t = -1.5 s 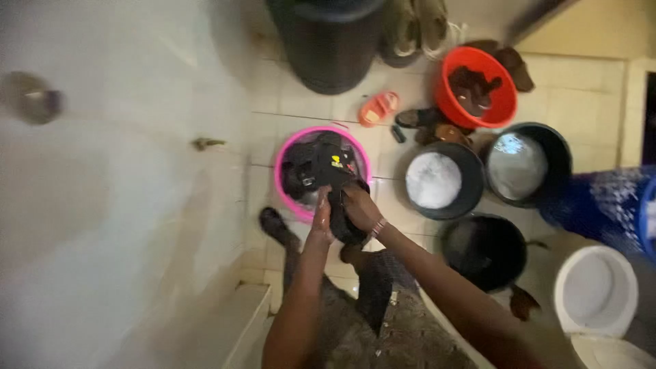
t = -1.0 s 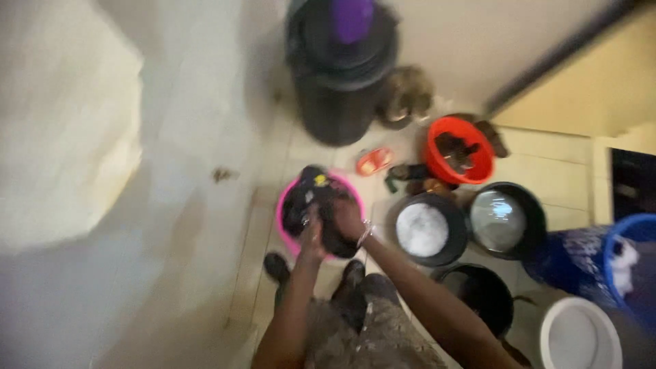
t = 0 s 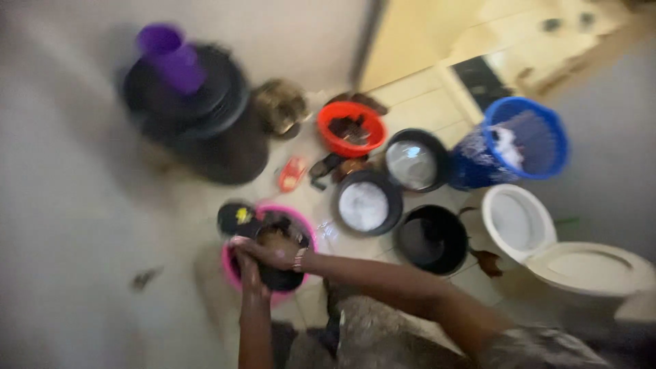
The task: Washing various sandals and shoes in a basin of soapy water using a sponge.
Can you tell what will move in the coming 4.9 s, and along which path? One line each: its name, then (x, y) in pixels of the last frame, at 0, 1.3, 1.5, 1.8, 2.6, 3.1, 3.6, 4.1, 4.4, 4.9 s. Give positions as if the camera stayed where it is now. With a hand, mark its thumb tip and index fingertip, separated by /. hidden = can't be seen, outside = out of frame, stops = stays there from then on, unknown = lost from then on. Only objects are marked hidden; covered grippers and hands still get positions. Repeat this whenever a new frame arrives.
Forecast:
black clog with colourful charms: (258, 241) (237, 213) (218, 228) (209, 242) (214, 233) (220, 241) (224, 225) (201, 219) (205, 216) (253, 222)
orange washing cloth: hidden (259, 218) (245, 240) (217, 282) (190, 227) (181, 232) (168, 174) (188, 203) (196, 218) (237, 163)
left hand: (233, 246)/(252, 235) (235, 234)/(223, 232) (248, 232)/(244, 237) (187, 243)/(197, 234) (213, 232)/(217, 221) (242, 224)/(247, 227) (240, 226)/(242, 229) (203, 224)/(207, 210) (202, 221)/(208, 207) (236, 229)/(245, 218)
right hand: (243, 263)/(243, 248) (258, 232)/(257, 205) (244, 243)/(241, 221) (232, 283)/(221, 268) (197, 236)/(192, 221) (182, 239)/(179, 238) (165, 185)/(170, 183) (196, 210)/(188, 203) (208, 229)/(200, 215) (219, 150)/(220, 159)

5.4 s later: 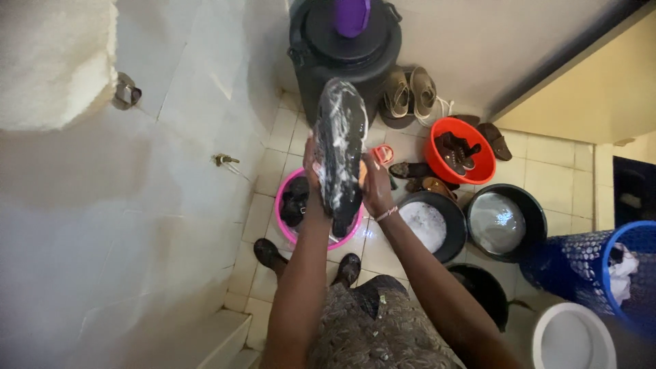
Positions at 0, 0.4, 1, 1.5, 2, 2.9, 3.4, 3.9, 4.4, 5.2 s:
black clog with colourful charms: (340, 154) (332, 153) (324, 161) (330, 144) (321, 151) (347, 152) (331, 147) (324, 138) (331, 165) (313, 189)
orange washing cloth: (363, 172) (359, 165) (343, 176) (351, 128) (325, 148) (342, 147) (346, 150) (363, 172) (344, 192) hidden
left hand: (309, 136)/(333, 126) (313, 147)/(324, 140) (328, 167)/(322, 159) (322, 176)/(322, 169) (319, 182)/(322, 174) (330, 194)/(329, 185) (333, 186)/(326, 179) (332, 186)/(337, 178) (321, 167)/(339, 165) (296, 178)/(306, 172)
right hand: (369, 155)/(352, 153) (347, 166)/(363, 154) (335, 182)/(346, 161) (373, 117)/(360, 111) (330, 143)/(327, 125) (338, 154)/(353, 130) (339, 157)/(350, 141) (348, 182)/(363, 164) (339, 193)/(344, 180) (326, 215)/(325, 199)

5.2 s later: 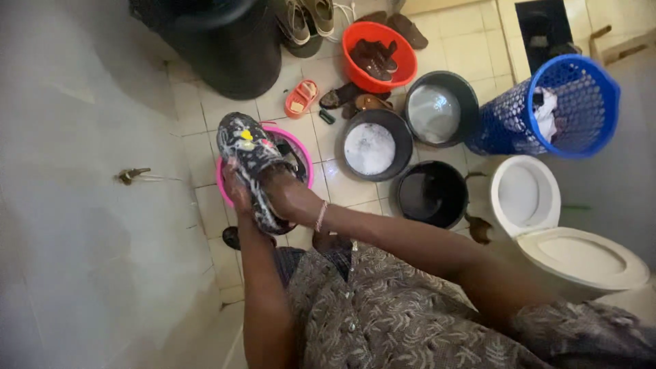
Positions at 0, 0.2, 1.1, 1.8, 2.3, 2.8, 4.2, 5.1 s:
black clog with colourful charms: (254, 169) (263, 170) (264, 170) (231, 161) (237, 158) (231, 160) (240, 172) (259, 177)
orange washing cloth: hidden hidden hidden hidden (248, 171) (265, 174) (285, 132) (247, 137)
left hand: (231, 167)/(238, 155) (239, 167)/(245, 156) (239, 181)/(227, 158) (223, 164)/(241, 151) (213, 163)/(229, 154) (206, 163)/(217, 151) (208, 175)/(232, 158) (230, 180)/(256, 163)
right hand: (274, 197)/(266, 181) (268, 180)/(265, 174) (270, 173)/(266, 164) (228, 196)/(231, 160) (233, 191)/(242, 162) (256, 189)/(262, 170) (287, 128)/(278, 127) (238, 153)/(244, 122)

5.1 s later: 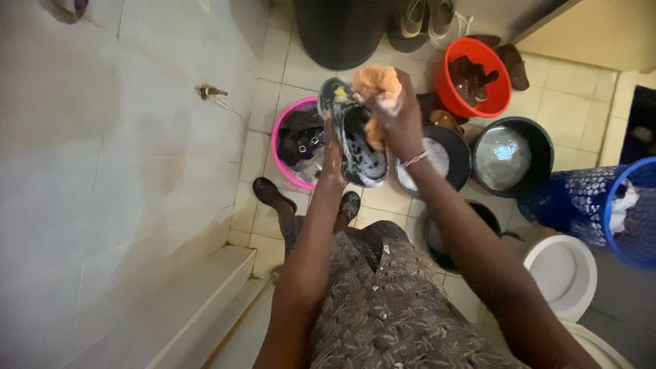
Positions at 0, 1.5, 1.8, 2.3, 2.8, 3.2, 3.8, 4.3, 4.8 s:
black clog with colourful charms: (354, 133) (335, 135) (316, 184) (335, 154) (325, 153) (341, 150) (301, 136) (318, 147) (321, 115)
orange washing cloth: (377, 92) (360, 154) (336, 195) (351, 182) (355, 179) (354, 184) (347, 180) stops
left hand: (328, 122)/(358, 118) (324, 132)/(323, 122) (315, 177)/(312, 175) (336, 169)/(329, 148) (326, 171)/(320, 163) (342, 161)/(335, 146) (307, 155)/(299, 155) (320, 162)/(309, 143) (333, 137)/(324, 123)
right hand: (360, 104)/(381, 75) (373, 160)/(369, 149) (337, 194)/(336, 189) (358, 183)/(352, 177) (354, 185)/(350, 179) (349, 184)/(347, 178) (343, 183)/(345, 177) (354, 182)/(348, 180) (349, 178)/(345, 181)

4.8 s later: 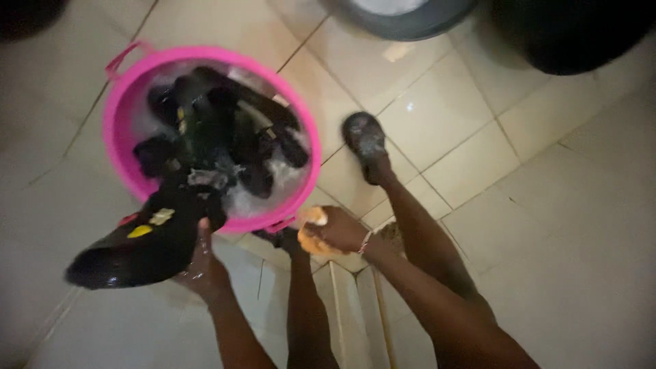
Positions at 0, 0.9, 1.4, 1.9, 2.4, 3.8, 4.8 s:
black clog with colourful charms: (149, 241) (430, 16) (474, 45) hidden hidden hidden hidden
orange washing cloth: (315, 232) (313, 243) (311, 235) (310, 227) (312, 233) hidden (354, 211)
dark grey plastic basin: (402, 12) (402, 12) (402, 12) (402, 12) outside (368, 95) outside
left hand: (211, 224)/(178, 223) (429, 19)/(415, 24) (470, 49)/(448, 51) (328, 73)/(319, 90) (325, 60)/(314, 44) (329, 200)/(336, 188) (388, 26)/outside
right hand: (307, 228)/(310, 225) (295, 227)/(300, 226) (298, 229)/(310, 238) (303, 225)/(311, 227) (308, 232)/(316, 235) (335, 242)/(334, 232) (370, 181)/(369, 159)

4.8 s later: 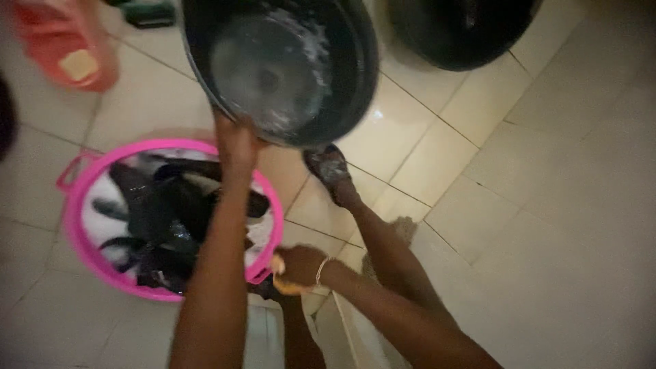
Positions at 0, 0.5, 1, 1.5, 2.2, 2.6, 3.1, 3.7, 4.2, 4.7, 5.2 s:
black clog with colourful charms: hidden hidden hidden (319, 81) hidden hidden (235, 58) stops
orange washing cloth: (282, 275) (427, 71) (389, 69) (336, 66) (187, 182) (183, 178) (209, 229) outside outside hidden hidden
dark grey plastic basin: (280, 62) (254, 63) stops
black clog with colourful charms: (149, 210) (149, 210) (149, 210) (149, 210) (128, 223) (120, 248) (99, 296) outside outside outside hidden
left hand: (250, 110)/(230, 89) (238, 179)/(229, 167) (286, 233)/(285, 220) (276, 231)/(279, 224) (186, 169)/(171, 167) (171, 197)/(168, 188) (136, 242)/(156, 225) outside outside outside outside
right hand: (290, 241)/(288, 217) (421, 57)/(419, 65) (411, 35)/(409, 50) (345, 39)/(344, 58) (180, 183)/(168, 162) (185, 184)/(187, 171) (193, 223)/(196, 218) outside outside unknown

